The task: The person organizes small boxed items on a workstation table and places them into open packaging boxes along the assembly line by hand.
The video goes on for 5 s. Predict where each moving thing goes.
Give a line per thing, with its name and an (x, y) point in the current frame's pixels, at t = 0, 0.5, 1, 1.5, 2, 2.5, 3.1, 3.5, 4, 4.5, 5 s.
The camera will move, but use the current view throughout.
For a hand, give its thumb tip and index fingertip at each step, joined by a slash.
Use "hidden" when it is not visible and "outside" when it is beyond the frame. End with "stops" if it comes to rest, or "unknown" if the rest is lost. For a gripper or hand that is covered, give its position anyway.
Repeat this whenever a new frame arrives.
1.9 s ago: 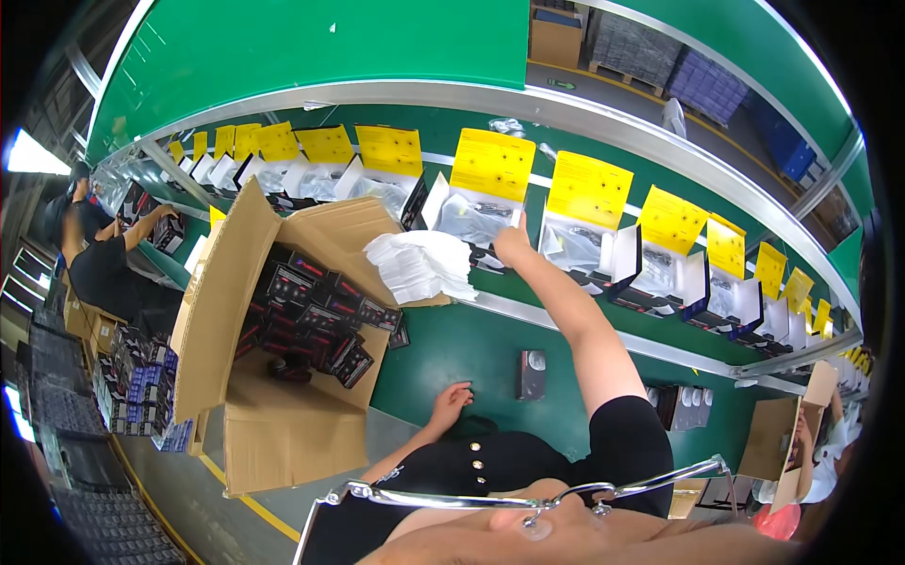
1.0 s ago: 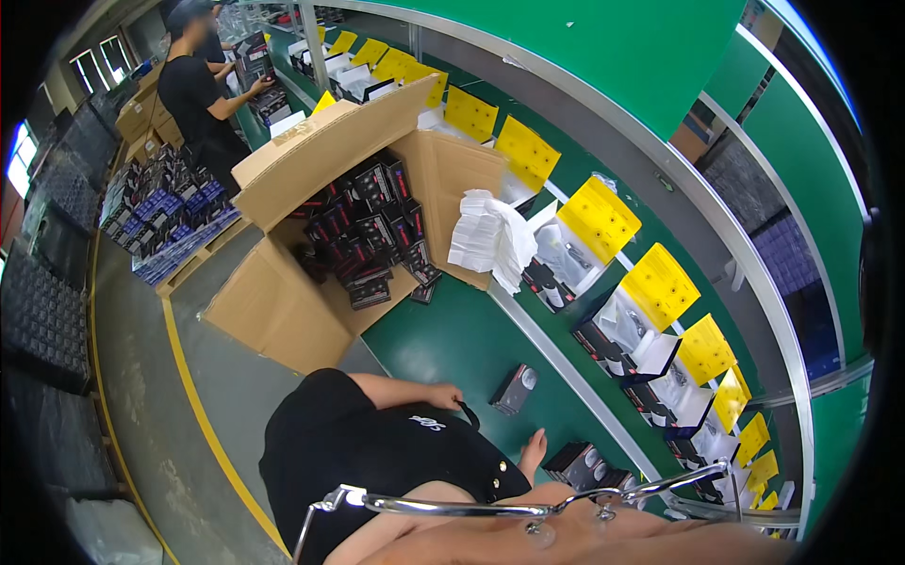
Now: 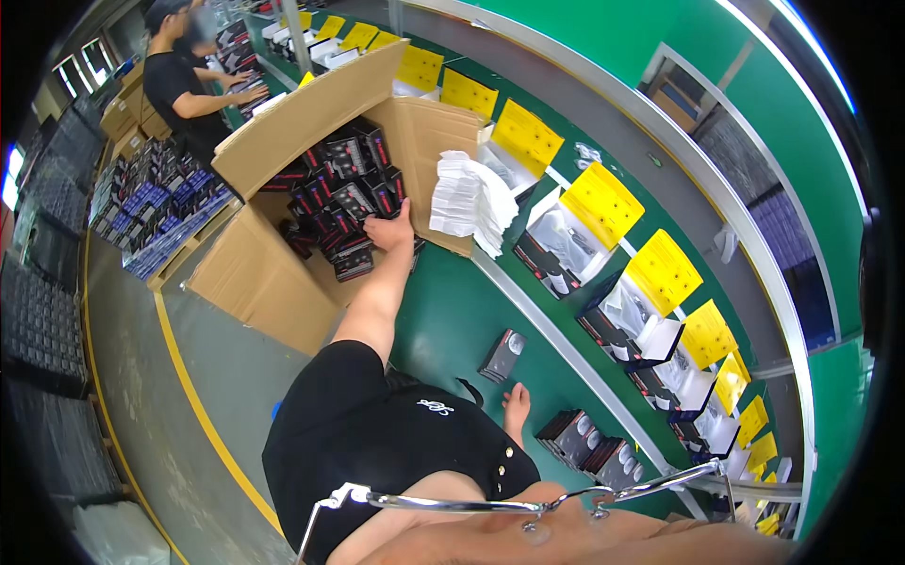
small black product box: hidden hidden hidden (469, 269) (455, 268) (492, 271) (526, 226) hidden hidden hidden hidden
small black product box: hidden hidden hidden (423, 255) (423, 255) (423, 255) (423, 255) (425, 257) (411, 243) (507, 195) (530, 168)
small black product box: hidden hidden (385, 300) (367, 293) (403, 284) (429, 279) (424, 278) (424, 278) (424, 278) (422, 275) (429, 281)
left hand: (408, 201)/(373, 217) (410, 210)/(382, 208) (398, 310)/(361, 287) (393, 327)/(374, 292) (412, 315)/(406, 280) (439, 298)/(440, 269) (451, 262)/(453, 258) (415, 270)/(429, 256) (402, 268)/(409, 252) (428, 284)/(415, 259) (433, 309)/(422, 273)
right hand: (520, 384)/(516, 385) (518, 391)/(509, 393) (500, 385)/(490, 388) (458, 381)/(452, 378) (464, 283)/(475, 268) (507, 280)/(507, 274) (528, 236)/(541, 226) (540, 257)/(541, 250) (465, 278)/(465, 257) (520, 221)/(533, 217) (533, 190)/(538, 182)

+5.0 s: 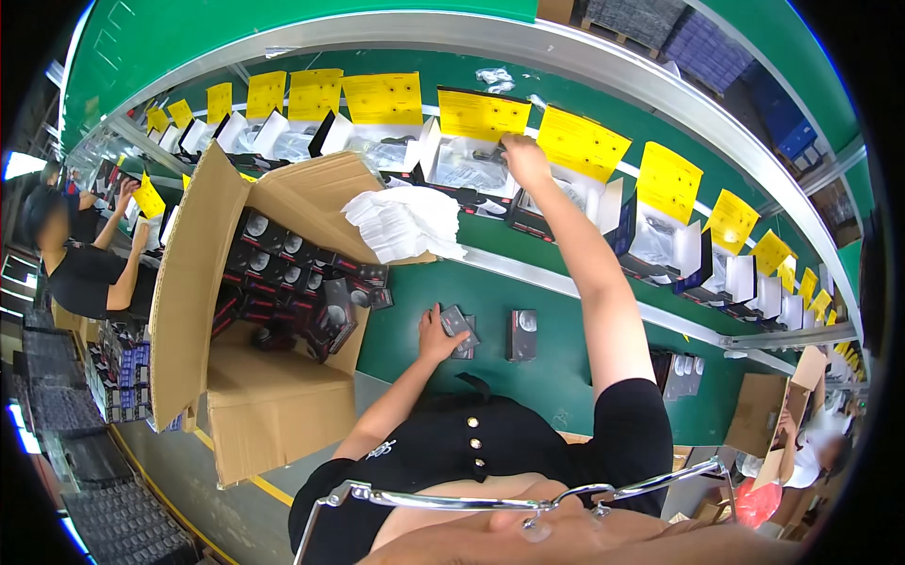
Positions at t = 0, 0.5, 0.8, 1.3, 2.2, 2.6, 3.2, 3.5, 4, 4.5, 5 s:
small black product box: (502, 148) (504, 152) (531, 162) (542, 174) hidden hidden hidden hidden hidden hidden hidden
small black product box: (455, 323) (448, 329) (448, 329) (448, 329) (448, 329) (411, 309) (392, 306) (393, 301) (474, 163) (476, 168) (481, 146)
left hand: (468, 335)/(434, 304) (480, 294)/(469, 268) (512, 205)/(508, 195) (511, 205)/(508, 196) (463, 292)/(464, 280) (423, 326)/(393, 302) (410, 296)/(377, 282) (407, 287)/(398, 285) (425, 300)/(426, 297) (447, 271)/(448, 264) (452, 241)/(454, 232)
right hand: (504, 159)/(504, 147) (523, 159)/(527, 149) (553, 173)/(565, 163) (572, 192)/(587, 185) (539, 200)/(536, 196) (548, 219)/(548, 206) (416, 341)/(420, 313) (410, 327)/(426, 305) (501, 175)/(502, 155) (512, 178)/(510, 159) (520, 162)/(521, 143)

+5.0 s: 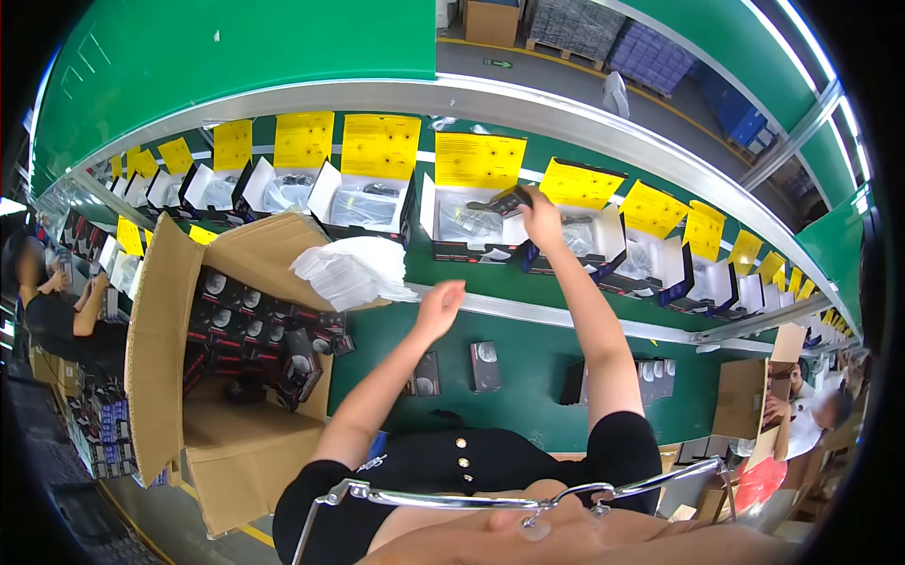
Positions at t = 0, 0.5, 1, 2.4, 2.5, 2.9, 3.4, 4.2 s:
small black product box: (509, 201) (566, 250) (552, 242) hidden hidden hidden hidden hidden
small black product box: (426, 373) (426, 373) (426, 373) (413, 364) (416, 363) (408, 315) hidden hidden
small black product box: hidden hidden hidden (393, 364) (386, 363) (371, 363) (375, 365) (363, 361)
left hand: (468, 292)/(467, 283) (502, 238)/(493, 240) (504, 194)/(505, 201) (403, 368)/(382, 355) (399, 367)/(373, 352) (387, 372)/(358, 344) (389, 376)/(364, 348) (377, 371)/(352, 346)
right hand: (525, 208)/(526, 190) (581, 268)/(596, 253) (567, 260)/(579, 245) (414, 393)/(412, 359) (412, 388)/(423, 351) (435, 299)/(439, 290) (474, 226)/(479, 218) (486, 260)/(483, 243)

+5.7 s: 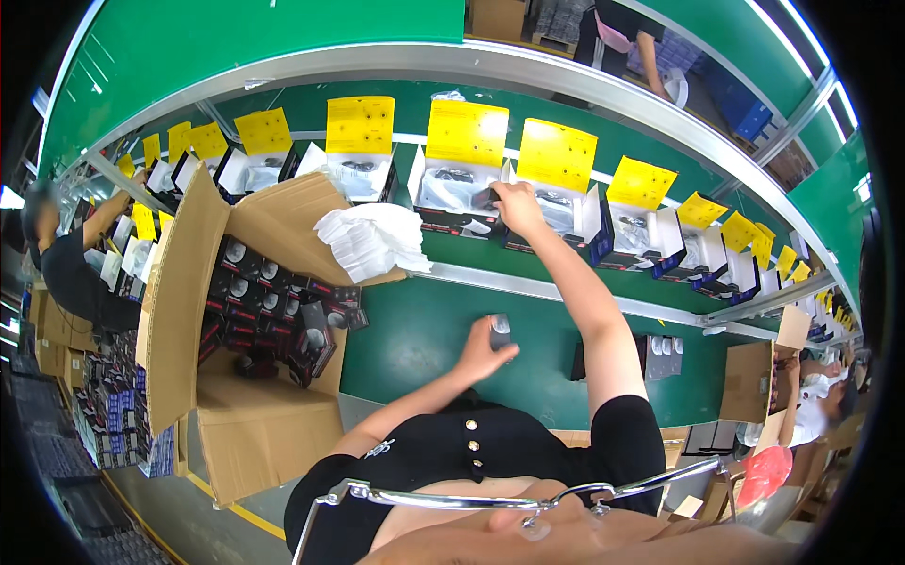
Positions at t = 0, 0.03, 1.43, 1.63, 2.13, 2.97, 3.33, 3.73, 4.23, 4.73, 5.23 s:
short stack of small black boxes: (499, 333) (500, 335) (506, 339) (538, 357) (482, 355) (351, 328) stops
row of stacked small black boxes: (645, 356) (645, 356) (609, 347) (607, 353) (553, 343) (436, 331) stops
small black product box: hidden hidden hidden hidden hidden (494, 340) (479, 339) (466, 340) (468, 340) (470, 340) (472, 247)
left hand: (508, 344)/(489, 313) (515, 354)/(498, 320) (529, 349)/(514, 335) (557, 366)/(541, 352) (514, 368)/(501, 354) (354, 341)/(345, 324) (399, 341)/(379, 306) (426, 330)/(423, 309) (438, 391)/(434, 374) (433, 319)/(428, 301) (445, 320)/(442, 305)
right hand: (497, 208)/(496, 191) (496, 207)/(492, 191) (676, 347)/(684, 352) (668, 339)/(668, 345) (631, 339)/(622, 350) (495, 340)/(516, 333) (467, 370)/(489, 329) (455, 367)/(469, 337) (466, 422)/(481, 393) (474, 364)/(470, 348) (490, 252)/(489, 235)

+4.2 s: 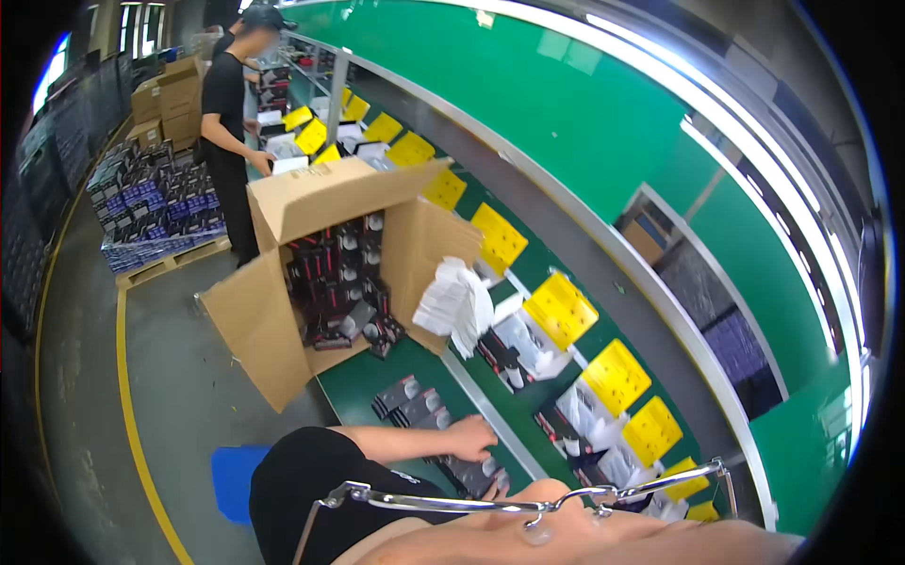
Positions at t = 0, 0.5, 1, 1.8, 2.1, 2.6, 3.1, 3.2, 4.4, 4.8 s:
small black product box: (511, 447) (511, 448) (559, 391) hidden hidden hidden hidden hidden hidden hidden
small black product box: hidden hidden (524, 437) (524, 437) (524, 437) (527, 535) outside outside (654, 433) (644, 400)
left hand: (488, 458)/(492, 445) (507, 415)/(511, 403) (507, 423)/(511, 413) (519, 423)/(522, 413) (511, 422)/(515, 410) (551, 507)/(561, 492) outside outside (595, 407)/(590, 406) (602, 386)/(596, 381)
right hand: (470, 498)/(501, 483) (500, 466)/(509, 452) (568, 400)/(575, 390) (550, 402)/(563, 388) (487, 459)/(513, 440) (507, 536)/(524, 524) outside outside (656, 446)/(664, 439) (643, 415)/(651, 408)

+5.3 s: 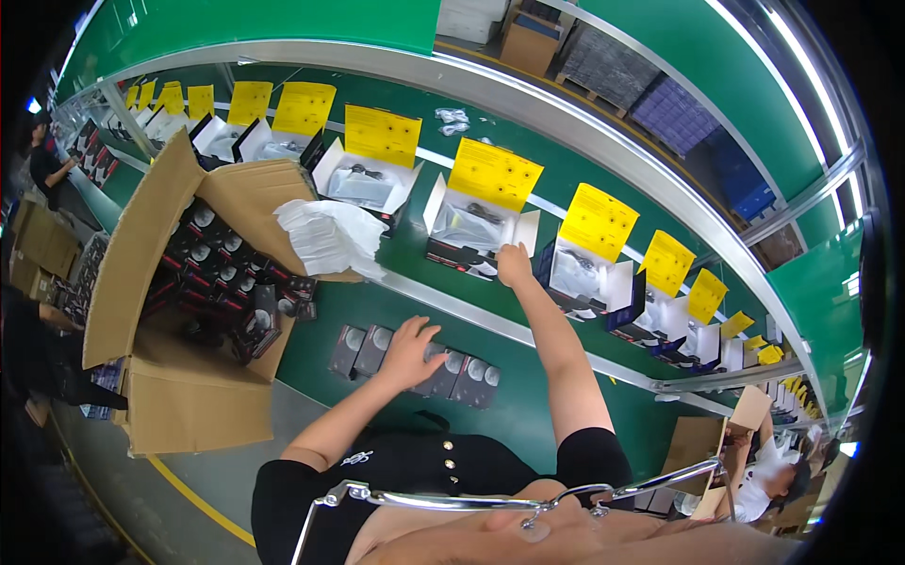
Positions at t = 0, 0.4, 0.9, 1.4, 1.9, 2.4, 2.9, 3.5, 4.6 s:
small black product box: (485, 386) (485, 386) (454, 364) (426, 190) (462, 184) (497, 212) (454, 209) hidden hidden
left hand: (443, 352)/(438, 325) (444, 348)/(440, 320) (421, 341)/(416, 312) (417, 337)/(412, 307) (408, 268)/(405, 249) (427, 214)/(425, 210) (405, 201)/(406, 197) (388, 348)/(380, 302) (398, 339)/(389, 303)
right hand: (501, 262)/(502, 259) (476, 334)/(488, 308) (451, 380)/(454, 358) (415, 191)/(421, 175) (448, 182)/(457, 167) (481, 204)/(494, 193) (436, 196)/(438, 183) (446, 245)/(443, 238) (414, 361)/(415, 340)

